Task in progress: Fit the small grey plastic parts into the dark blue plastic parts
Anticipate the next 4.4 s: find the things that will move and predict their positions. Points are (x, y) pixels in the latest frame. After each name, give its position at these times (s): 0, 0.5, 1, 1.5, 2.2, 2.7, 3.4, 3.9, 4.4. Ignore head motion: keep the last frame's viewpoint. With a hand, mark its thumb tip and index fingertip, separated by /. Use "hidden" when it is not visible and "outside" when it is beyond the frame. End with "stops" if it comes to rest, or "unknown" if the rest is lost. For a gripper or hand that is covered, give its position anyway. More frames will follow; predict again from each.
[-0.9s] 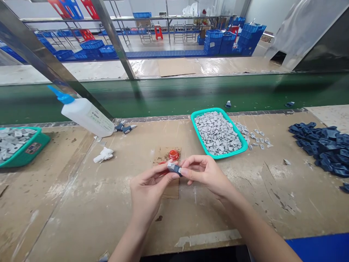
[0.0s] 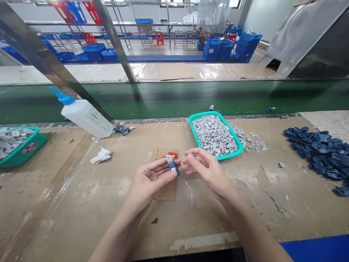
dark blue plastic part with grey tip: (172, 164) (151, 122) (147, 118) (143, 115) (143, 115) (143, 115) (143, 115) (143, 115) hidden
dark blue plastic part with grey tip: (211, 108) (211, 108) (211, 108) (196, 98) (118, 173) (113, 176) (133, 178) (147, 173) (145, 116)
small grey plastic part: (174, 170) (158, 120) hidden hidden hidden hidden hidden hidden hidden
small grey plastic part: hidden hidden hidden hidden (175, 158) (171, 158) (161, 177) (165, 175) hidden
left hand: (177, 173)/(177, 157) (163, 123)/(163, 117) (176, 106)/(173, 102) (192, 103)/(189, 101) (122, 174)/(122, 167) (130, 176)/(128, 171) (155, 179)/(149, 173) (168, 181)/(163, 163) (145, 123)/(147, 108)
right hand: (188, 157)/(187, 157) (208, 145)/(205, 142) (207, 141)/(201, 144) (210, 141)/(204, 142) (176, 155)/(176, 156) (172, 157)/(175, 158) (162, 175)/(166, 177) (164, 178)/(169, 171) (213, 142)/(215, 145)

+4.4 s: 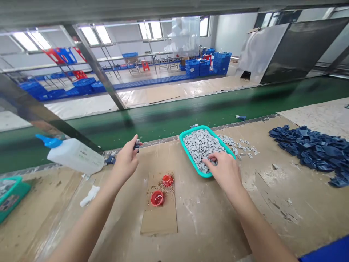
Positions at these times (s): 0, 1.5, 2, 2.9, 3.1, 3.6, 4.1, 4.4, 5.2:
dark blue plastic part with grey tip: (137, 145) (89, 161) (89, 161) (89, 161) (89, 161) hidden hidden hidden hidden
dark blue plastic part with grey tip: (194, 126) (106, 222) (112, 227) (136, 224) (141, 218) (138, 178) (161, 128) (101, 147) (101, 147)
dark blue plastic part with grey tip: (241, 117) (241, 117) (241, 117) (241, 117) (241, 117) (241, 117) (241, 117) (181, 127) (126, 189)
small grey plastic part: hidden (169, 181) (168, 183) (165, 210) (166, 209) (141, 180) hidden hidden hidden
left hand: (138, 151)/(139, 136) (126, 219)/(121, 209) (141, 218)/(136, 211) (162, 213)/(157, 207) (166, 214)/(161, 201) (148, 176)/(147, 165) (164, 131)/(163, 127) (179, 132)/(180, 127) (136, 192)/(128, 182)
right hand: (207, 158)/(210, 160) (169, 182)/(172, 182) (168, 184)/(171, 184) (163, 211)/(172, 206) (163, 212)/(171, 203) (207, 155)/(208, 153) (198, 152)/(197, 154) (199, 152)/(196, 151) (174, 183)/(173, 183)

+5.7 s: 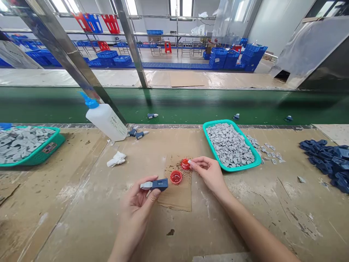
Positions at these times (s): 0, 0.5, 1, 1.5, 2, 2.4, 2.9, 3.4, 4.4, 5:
dark blue plastic part with grey tip: (155, 185) (171, 179) (182, 182) (200, 169) (181, 115) (138, 116) stops
dark blue plastic part with grey tip: (236, 116) (236, 116) (236, 116) (236, 116) (236, 116) (236, 116) (190, 114) (154, 181) (175, 185) (185, 186)
small grey plastic part: (189, 162) (191, 169) (189, 182) (191, 174) hidden hidden hidden hidden hidden hidden
small grey plastic part: hidden hidden hidden hidden hidden hidden (219, 157) (191, 163) (186, 182) (190, 191)
left hand: (159, 189)/(154, 178) (175, 181)/(171, 174) (183, 184)/(179, 175) (193, 180)/(186, 162) (175, 123)/(177, 117) (196, 113)/(194, 108) (191, 115)/(188, 112) (158, 185)/(151, 178) (179, 190)/(171, 183) (189, 196)/(185, 186)
right hand: (190, 162)/(191, 163) (193, 170)/(193, 171) (189, 183)/(191, 182) (203, 167)/(199, 170) (229, 155)/(229, 156) (238, 147)/(233, 147) (222, 156)/(217, 155) (192, 163)/(193, 165) (188, 182)/(189, 183) (189, 193)/(190, 186)

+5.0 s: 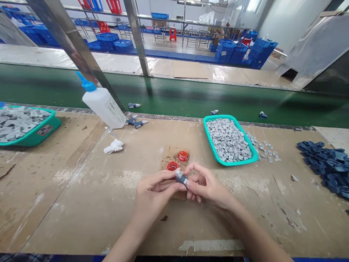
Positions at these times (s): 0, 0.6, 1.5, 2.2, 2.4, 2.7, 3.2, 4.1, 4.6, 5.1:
dark blue plastic part with grey tip: (181, 177) (174, 112) hidden (138, 106) (138, 106) (138, 106) (138, 106) (138, 106) hidden hidden
dark blue plastic part with grey tip: (214, 112) (214, 112) (200, 103) (144, 182) (152, 183) (159, 178) (173, 173) (168, 124) (153, 113) (137, 102)
dark blue plastic part with grey tip: (263, 115) (263, 115) (263, 115) (263, 115) (263, 115) (263, 115) (263, 115) (263, 115) (263, 115) (198, 104)
small grey plastic part: hidden hidden (219, 152) (187, 155) (186, 156) (187, 155) (183, 173) (164, 126) hidden hidden
left hand: (184, 186)/(181, 177) (169, 117)/(176, 110) (195, 109)/(192, 105) (150, 188)/(141, 185) (159, 188)/(150, 185) (166, 182)/(158, 179) (178, 179)/(170, 173) (165, 130)/(165, 111) (179, 106)/(180, 96) (191, 110)/(191, 104)
right hand: (184, 183)/(186, 177) (228, 147)/(224, 146) (222, 150)/(219, 151) (188, 155)/(188, 157) (187, 155)/(188, 158) (188, 156)/(188, 158) (184, 174)/(185, 176) (232, 146)/(230, 146) (228, 145)/(228, 147) (217, 148)/(213, 147)

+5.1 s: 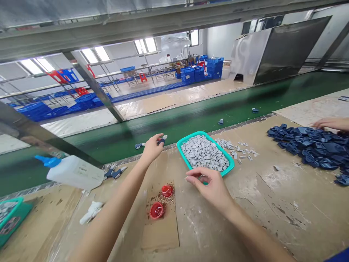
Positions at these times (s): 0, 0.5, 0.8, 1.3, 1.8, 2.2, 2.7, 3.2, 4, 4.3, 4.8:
dark blue plastic part with grey tip: (162, 139) (134, 207) (151, 214) (170, 205) (177, 206) (176, 197) (146, 149) (142, 148) stops
dark blue plastic part with grey tip: (221, 122) (221, 122) (221, 122) (221, 122) (221, 122) (221, 122) (221, 122) (180, 131) (99, 218) (109, 240) (133, 227)
small grey plastic part: (186, 178) (169, 194) (167, 192) (162, 203) (163, 216) (167, 207) hidden hidden hidden hidden hidden
small grey plastic part: hidden hidden hidden hidden hidden hidden hidden hidden (173, 200) (166, 195) (165, 195)
left hand: (164, 142)/(163, 136) (119, 217)/(118, 207) (131, 229)/(130, 218) (149, 223)/(144, 215) (160, 220)/(155, 210) (170, 217)/(164, 194) (147, 156)/(149, 147) (175, 134)/(169, 129) (117, 208)/(112, 203) (122, 235)/(118, 232) (142, 227)/(135, 222)
right hand: (187, 177)/(186, 176) (168, 195)/(171, 196) (167, 194)/(171, 194) (163, 204)/(167, 205) (161, 217)/(169, 214) (166, 208)/(172, 205) (205, 170)/(208, 170) (199, 165)/(200, 169) (173, 200)/(172, 199) (165, 195)/(169, 195) (165, 195)/(169, 195)

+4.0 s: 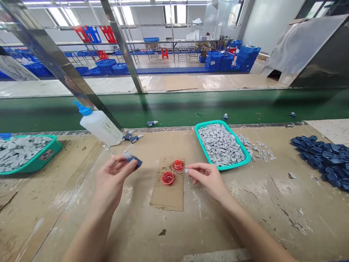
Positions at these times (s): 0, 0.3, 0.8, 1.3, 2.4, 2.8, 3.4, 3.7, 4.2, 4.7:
dark blue plastic part with grey tip: (134, 160) (140, 181) (158, 179) (171, 178) (158, 125) (153, 124) (148, 123) stops
dark blue plastic part with grey tip: (225, 116) (225, 116) (225, 116) (225, 116) (225, 116) (225, 116) (179, 125) (142, 170) (139, 188) (164, 183)
small grey plastic part: (187, 170) (180, 165) (179, 165) (175, 178) hidden hidden hidden hidden hidden hidden
small grey plastic part: hidden hidden hidden hidden hidden hidden (209, 154) (182, 171) (178, 165) (173, 179)
left hand: (137, 162)/(131, 157) (138, 184)/(134, 182) (156, 183)/(149, 179) (170, 183)/(163, 177) (160, 129)/(164, 121) (176, 116)/(175, 112) (178, 128)/(178, 124) (146, 176)/(140, 168) (145, 191)/(140, 184) (165, 187)/(160, 178)
right hand: (188, 170)/(185, 170) (180, 165)/(181, 166) (179, 165)/(180, 167) (176, 179)/(178, 180) (217, 153)/(218, 153) (228, 154)/(219, 145) (211, 155)/(208, 155) (183, 168)/(185, 172) (178, 164)/(181, 167) (175, 178)/(178, 181)

